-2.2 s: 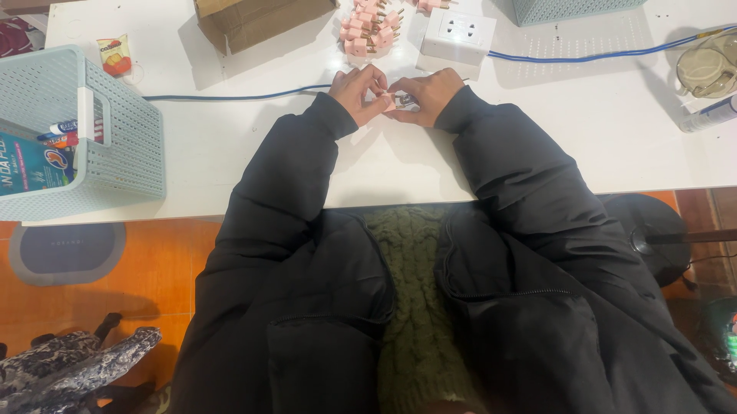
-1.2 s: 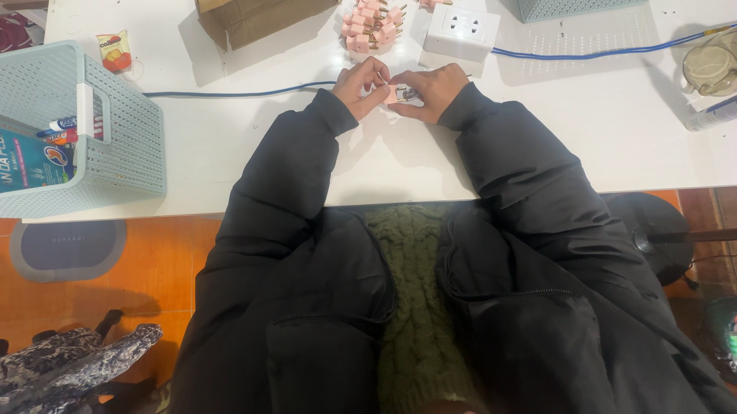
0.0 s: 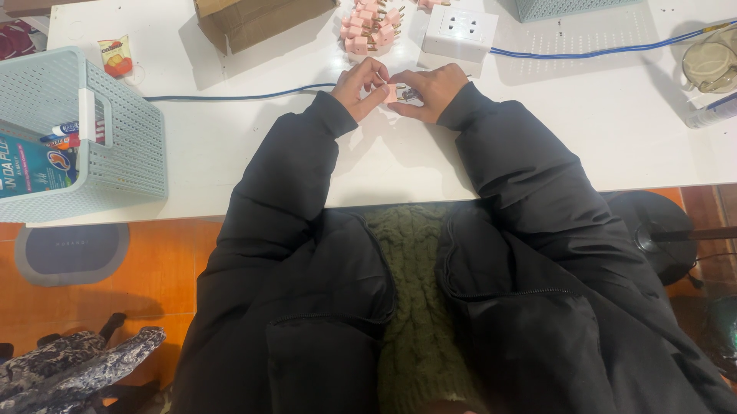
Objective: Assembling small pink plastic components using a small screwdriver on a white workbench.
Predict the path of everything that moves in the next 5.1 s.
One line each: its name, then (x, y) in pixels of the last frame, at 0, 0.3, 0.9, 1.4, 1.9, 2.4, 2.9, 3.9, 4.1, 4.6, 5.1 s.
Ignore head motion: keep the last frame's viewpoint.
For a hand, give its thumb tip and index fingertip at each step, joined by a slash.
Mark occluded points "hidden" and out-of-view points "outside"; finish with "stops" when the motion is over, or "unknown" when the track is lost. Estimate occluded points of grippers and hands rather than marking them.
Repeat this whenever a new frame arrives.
pink two-pin plug: (390, 93) (391, 93) (392, 87) (390, 81) (371, 50) (352, 34) (376, 53) (385, 60) (387, 56) (361, 37) (356, 33)
small clear-handled screwdriver: (409, 93) (409, 94) (411, 91) (412, 87) (421, 66) (404, 78) (410, 62) (415, 59) (420, 51) (437, 37) (411, 45)
left hand: (385, 88)/(384, 84) (386, 87)/(384, 83) (385, 82)/(381, 77) (384, 77)/(385, 73) (371, 57)/(372, 43) (349, 43)/(354, 32) (376, 63)/(372, 53) (379, 65)/(380, 72) (378, 64)/(380, 69) (351, 43)/(357, 38) (346, 41)/(348, 36)
right hand: (391, 104)/(393, 82) (391, 105)/(394, 81) (390, 101)/(394, 77) (389, 95)/(393, 74) (397, 73)/(404, 50) (390, 82)/(391, 82) (391, 60)/(398, 59) (387, 64)/(404, 60) (386, 63)/(409, 50) (422, 36)/(414, 32) (407, 52)/(409, 37)

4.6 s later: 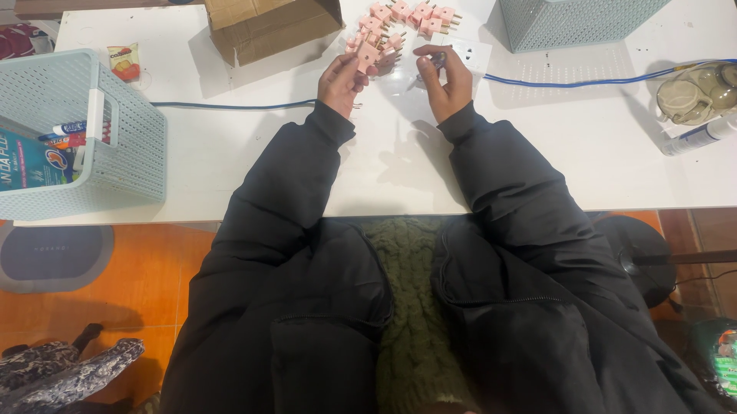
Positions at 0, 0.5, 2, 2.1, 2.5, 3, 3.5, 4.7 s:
small clear-handled screwdriver: (438, 60) (413, 66) (407, 72) stops
left hand: (356, 61)/(361, 57) (352, 59)/(353, 55) (368, 69)/(365, 67) stops
right hand: (424, 58)/(416, 54) (409, 72)/(412, 58) (406, 76)/(415, 73) (407, 74)/(412, 72) (403, 78)/(412, 72) (402, 81)/(410, 73) (403, 78)/(410, 71) (405, 75)/(407, 71)

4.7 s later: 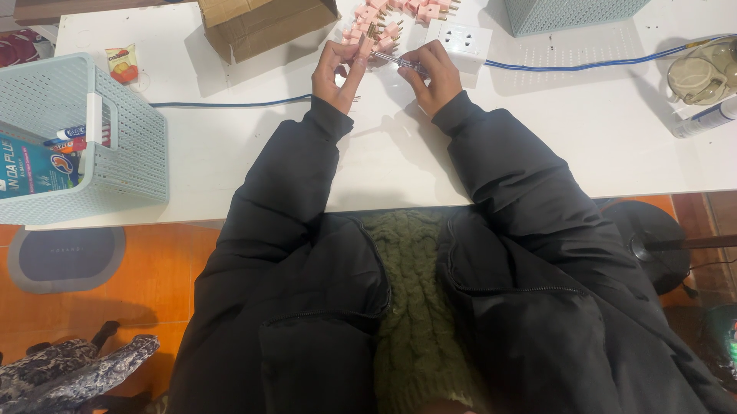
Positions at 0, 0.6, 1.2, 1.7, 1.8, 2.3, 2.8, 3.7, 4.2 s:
right hand: (402, 66)/(404, 61) (403, 66)/(408, 63) (401, 68)/(409, 63) (400, 66)/(402, 62) (400, 66)/(402, 63) (399, 67)/(402, 65) (399, 67)/(401, 65) (397, 69)/(403, 72) (398, 67)/(393, 81)

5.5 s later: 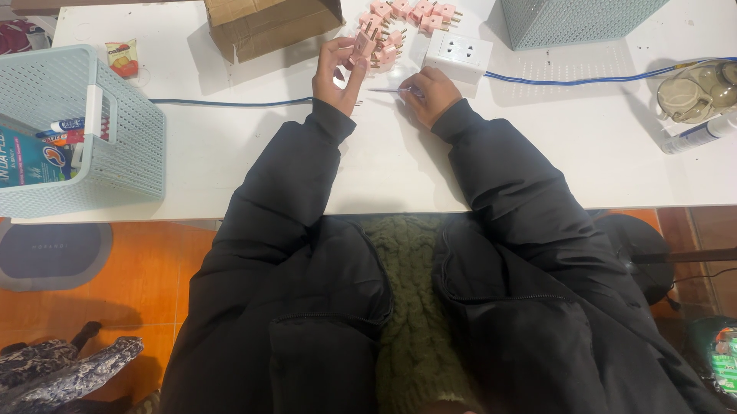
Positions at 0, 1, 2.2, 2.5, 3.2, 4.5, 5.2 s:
pink two-pin plug: (364, 45) (360, 68) hidden hidden hidden hidden hidden
small clear-handled screwdriver: (398, 91) (389, 95) hidden hidden hidden (440, 79) (430, 99)
pink two-pin plug: hidden hidden hidden hidden hidden (366, 67) (407, 98)
left hand: (362, 61)/(354, 47) (353, 77)/(359, 54) (298, 80)/(283, 61) (295, 83)/(285, 70) (296, 71)/(285, 55) (374, 78)/(368, 69) (398, 101)/(399, 95)
right hand: (403, 91)/(403, 91) (364, 72)/(363, 62) (264, 28)/(262, 19) (247, 19)/(249, 12) (352, 53)/(340, 40) (445, 80)/(453, 72) (413, 100)/(416, 90)

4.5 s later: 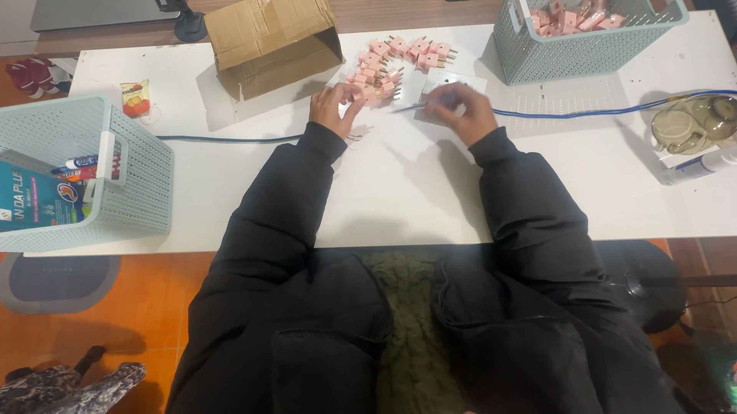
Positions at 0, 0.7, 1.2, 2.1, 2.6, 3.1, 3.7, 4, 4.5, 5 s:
small clear-handled screwdriver: (424, 105) (415, 123) (415, 123) (411, 128) (411, 127) (406, 136) (413, 121) (428, 97) (414, 110) (404, 120)
pink two-pin plug: (356, 94) (394, 122) (397, 124) (391, 127) (390, 128) (388, 138) (394, 138) (392, 139) (394, 138) (396, 144)
left hand: (364, 104)/(357, 96) (386, 125)/(386, 120) (392, 132)/(393, 123) (389, 132)/(393, 122) (388, 132)/(393, 122) (389, 145)/(394, 125) (390, 144)/(394, 131) (389, 143)/(394, 132) (391, 143)/(392, 133) (395, 149)/(391, 141)
right hand: (428, 106)/(435, 98) (398, 125)/(402, 115) (396, 133)/(400, 116) (398, 137)/(398, 117) (400, 137)/(398, 116) (398, 148)/(399, 130) (408, 118)/(400, 103) (420, 105)/(425, 86) (415, 112)/(411, 97) (397, 123)/(408, 112)

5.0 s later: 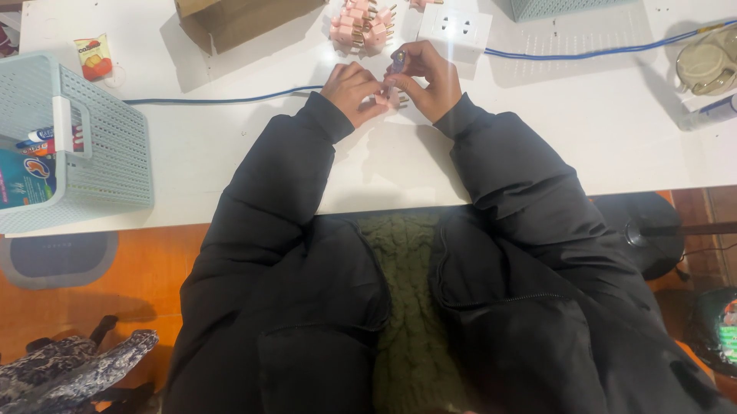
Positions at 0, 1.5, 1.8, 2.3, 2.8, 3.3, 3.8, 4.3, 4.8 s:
right hand: (388, 75)/(399, 62) (386, 79)/(380, 55) (379, 84)/(371, 68) (383, 80)/(372, 61) (383, 81)/(372, 59) (385, 78)/(372, 59) stops

